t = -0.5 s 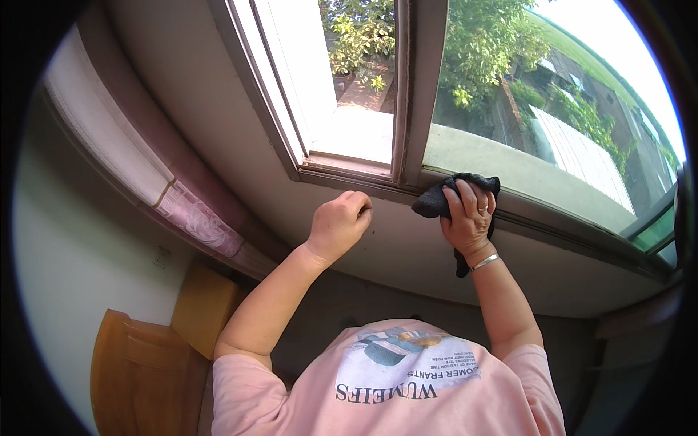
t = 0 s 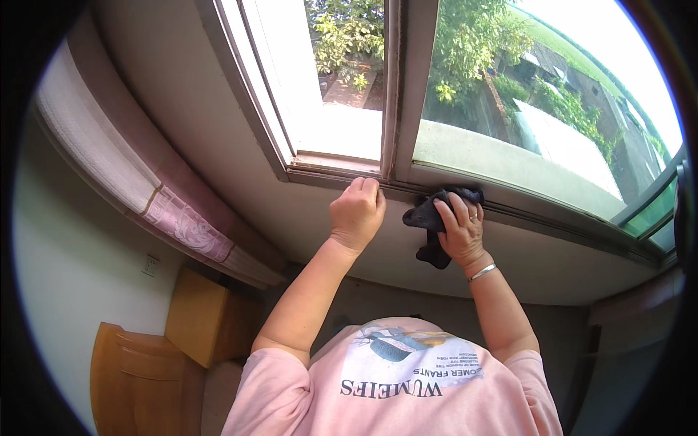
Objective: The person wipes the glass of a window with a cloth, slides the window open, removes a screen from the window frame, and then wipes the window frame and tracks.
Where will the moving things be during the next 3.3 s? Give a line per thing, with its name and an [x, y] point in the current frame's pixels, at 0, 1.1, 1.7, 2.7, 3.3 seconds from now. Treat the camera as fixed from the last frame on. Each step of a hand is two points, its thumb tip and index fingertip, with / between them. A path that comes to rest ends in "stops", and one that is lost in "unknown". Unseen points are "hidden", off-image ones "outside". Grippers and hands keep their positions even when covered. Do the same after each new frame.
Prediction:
dark gray cloth: [436, 218] [487, 238] [413, 206] [393, 209] [563, 254]
left hand: [380, 190]/[376, 190] [302, 275]/[298, 270] [330, 269]/[330, 265] [340, 281]/[339, 275] [366, 283]/[361, 277]
right hand: [442, 227]/[437, 202] [501, 232]/[501, 213] [424, 220]/[410, 197] [404, 212]/[398, 196] [573, 243]/[579, 232]

